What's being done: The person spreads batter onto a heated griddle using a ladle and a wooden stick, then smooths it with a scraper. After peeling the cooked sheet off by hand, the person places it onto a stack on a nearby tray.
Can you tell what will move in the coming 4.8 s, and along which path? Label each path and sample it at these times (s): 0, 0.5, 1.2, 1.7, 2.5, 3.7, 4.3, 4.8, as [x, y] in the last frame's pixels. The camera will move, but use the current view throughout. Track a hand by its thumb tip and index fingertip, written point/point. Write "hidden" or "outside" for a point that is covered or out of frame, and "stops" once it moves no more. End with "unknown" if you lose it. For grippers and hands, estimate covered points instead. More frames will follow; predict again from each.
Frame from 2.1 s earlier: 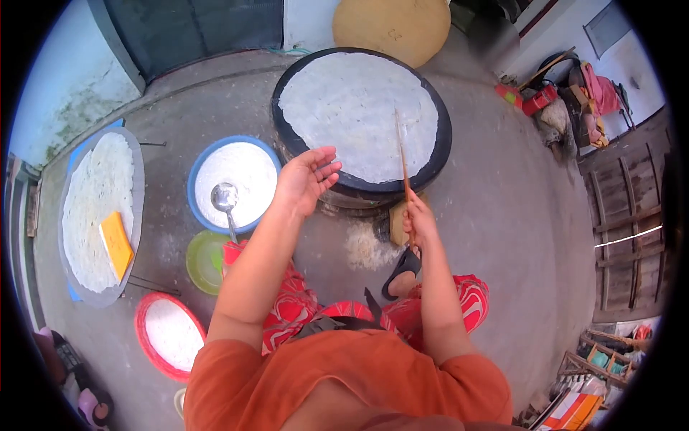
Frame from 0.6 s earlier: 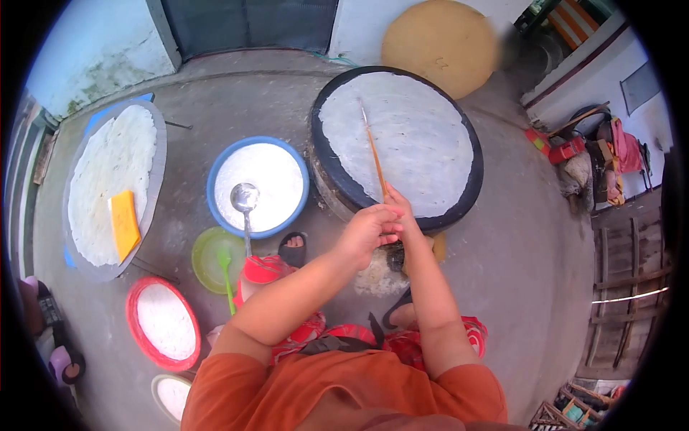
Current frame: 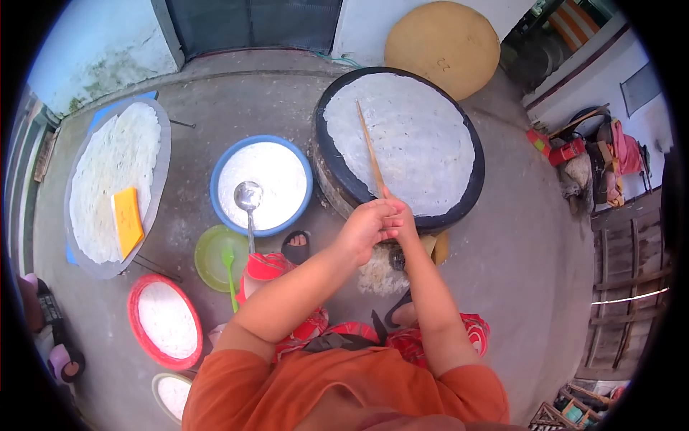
long wooden spreading stick: [372, 154] [401, 163] [386, 138] [412, 166] [335, 169] [289, 187] stops
yellow scraper with metal edge: [127, 221] [127, 221] [127, 221] [127, 221] [127, 221] [122, 214] [131, 174] [405, 227]
left hand: [392, 208]/[401, 207] [396, 211]/[405, 210] [399, 211]/[406, 210] [401, 215]/[410, 214] [401, 220]/[410, 220] [144, 215]/[125, 229] [122, 196]/[115, 196] [380, 261]/[397, 231]
right hand: [382, 200]/[380, 198] [412, 194]/[405, 186] [394, 174]/[392, 167] [421, 197]/[418, 186] [361, 218]/[357, 208] [359, 301]/[358, 296] [358, 274]/[356, 271] [408, 243]/[416, 232]

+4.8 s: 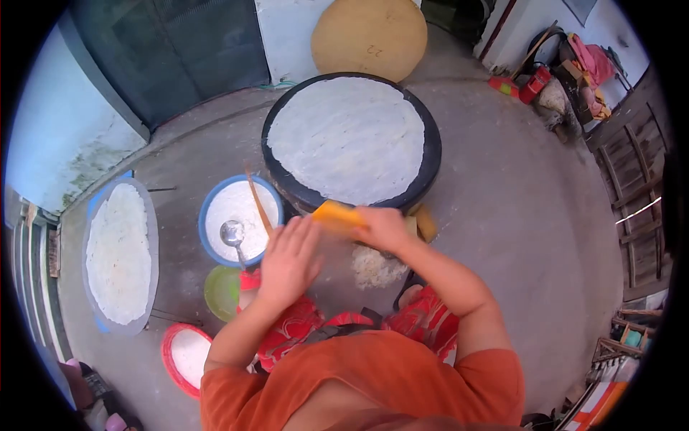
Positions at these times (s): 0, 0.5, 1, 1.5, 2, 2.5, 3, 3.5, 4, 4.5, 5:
yellow scraper with metal edge: [339, 219] [439, 127] [404, 82] [290, 74] [328, 208] [435, 141] [390, 217] [346, 260] [346, 257] [346, 256] [343, 263]
large thin white pancake sheet: [347, 139] [347, 139] [347, 139] [347, 139] [347, 139] [347, 139] [347, 139] [347, 139] [349, 133] [362, 108] [347, 152]
left hand: [316, 255]/[315, 226] [266, 266]/[257, 247] [272, 227]/[264, 219] [269, 216]/[260, 213] [262, 249]/[253, 236] [260, 277]/[257, 261] [276, 274]/[272, 258] [329, 207]/[338, 185] [341, 183]/[341, 180] [355, 121]/[355, 117] [312, 201]/[306, 186]
right hand: [355, 232]/[360, 220] [447, 132]/[459, 125] [418, 84]/[424, 72] [304, 73]/[295, 64] [322, 231]/[323, 229] [439, 147]/[448, 146] [389, 225]/[402, 220] [363, 268]/[362, 259] [368, 270]/[364, 262] [369, 272]/[365, 263] [365, 275]/[365, 270]

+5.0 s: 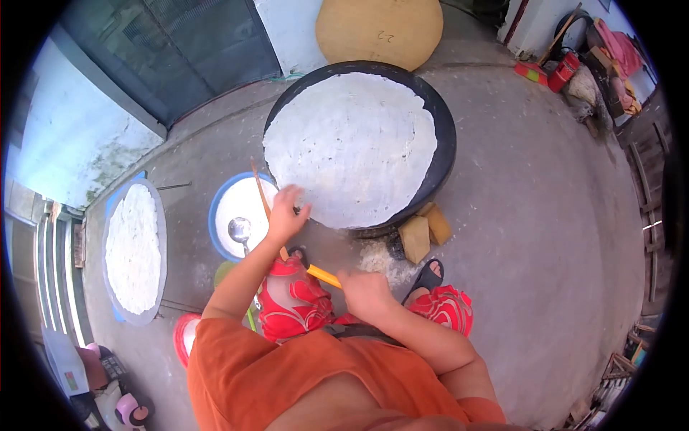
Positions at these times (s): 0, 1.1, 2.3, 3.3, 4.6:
yellow scraper with metal edge: [325, 276] [326, 281] [349, 280] [346, 276] [337, 278]
large thin white pancake sheet: [350, 149] [348, 104] [359, 140] stops
left hand: [305, 205]/[299, 189] [398, 146]/[401, 143] [312, 392]/[323, 377] [262, 389]/[269, 373] [299, 234]/[305, 219]
right hand: [350, 289]/[349, 284] [352, 293]/[350, 286] [359, 282]/[365, 268] [357, 281]/[363, 265] [358, 286]/[358, 279]

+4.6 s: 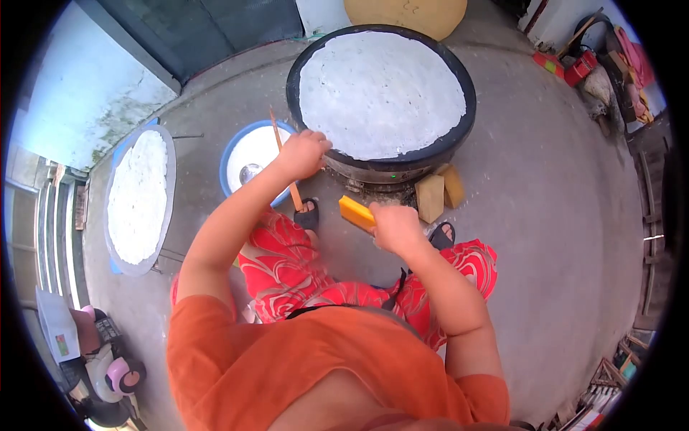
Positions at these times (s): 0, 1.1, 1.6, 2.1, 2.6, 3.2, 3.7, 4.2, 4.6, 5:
yellow scraper with metal edge: [357, 214] [348, 218] [347, 217] [347, 215] [348, 218] [350, 219] [355, 213] [412, 221] [394, 193] [143, 168]
large thin white pancake sheet: [381, 95] [381, 95] [381, 95] [381, 95] [381, 95] [381, 95] [381, 88] [367, 104] [323, 121] [111, 135]
left hand: [321, 167]/[328, 152] [355, 166]/[372, 145] [350, 165]/[371, 138] [353, 166]/[375, 139] [355, 166]/[374, 139] [352, 157]/[362, 145] [350, 139]/[351, 136] [332, 137]/[332, 137] [223, 97]/[223, 92] [49, 218]/[44, 211]
right hand: [379, 224]/[379, 216] [372, 231]/[369, 224] [369, 230]/[370, 224] [370, 229]/[369, 223] [369, 229]/[367, 224] [373, 230]/[371, 224] [380, 219]/[385, 210] [438, 190]/[464, 172] [409, 142]/[406, 135] [113, 128]/[105, 120]

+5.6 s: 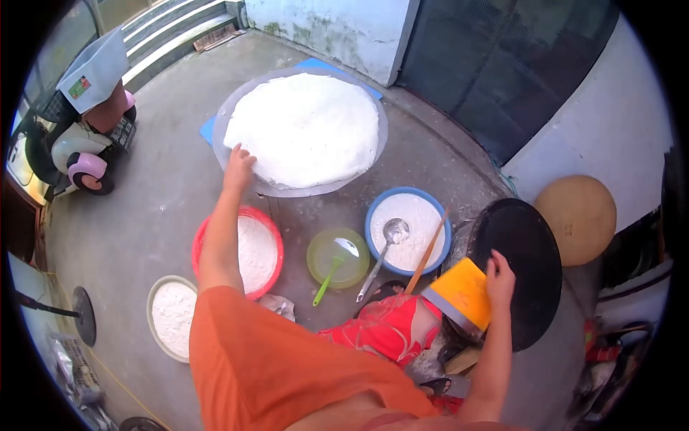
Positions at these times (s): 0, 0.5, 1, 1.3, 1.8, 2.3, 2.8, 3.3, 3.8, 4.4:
long wooden spreading stick: [428, 252] [428, 252] [428, 252] [428, 252] [427, 251] [472, 227] [461, 266] [375, 265] [365, 269] [362, 266]
yellow scraper with metal edge: [461, 294] [495, 308] [461, 239] [399, 191] [284, 158] stops
green plastic brush: [327, 279] [327, 279] [327, 279] [327, 279] [327, 279] [327, 279] [332, 268] [333, 268] [320, 263] [340, 269]
left hand: [247, 165]/[254, 161] [290, 179]/[284, 162] [371, 233]/[368, 198] [383, 210]/[385, 212] [278, 173]/[280, 171] [343, 277]/[344, 272] [323, 295]/[323, 278] [323, 283]/[321, 291] [313, 277]/[313, 284] [326, 288]/[325, 296]
right hand: [492, 263]/[494, 254] [518, 305]/[502, 309] [477, 247]/[466, 234] [433, 230]/[429, 223] [403, 288]/[413, 292] [464, 285]/[461, 284] [460, 326]/[465, 315] [396, 279]/[396, 277] [388, 286]/[385, 274] [390, 282]/[382, 271]

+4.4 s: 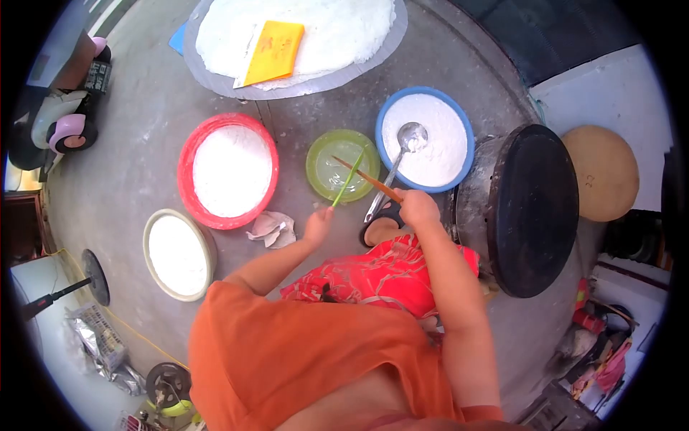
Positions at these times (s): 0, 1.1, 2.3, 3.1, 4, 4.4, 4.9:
long wooden spreading stick: [372, 181] [409, 201] [507, 244] [534, 245] [530, 247] stops
green plastic brush: [347, 181] [334, 185] [338, 208] stops
metal ladle: [397, 163] [397, 163] [395, 167] [407, 161] [418, 160] [425, 168] [419, 163]
left hand: [329, 205]/[329, 213] [335, 213]/[326, 202] [381, 200]/[383, 205] [393, 174]/[389, 168] [408, 173]/[404, 170] [424, 180]/[424, 186] [406, 178]/[402, 171]
right hand: [406, 204]/[397, 189] [465, 224]/[457, 206] [499, 295]/[502, 280] [500, 305]/[507, 291] stops

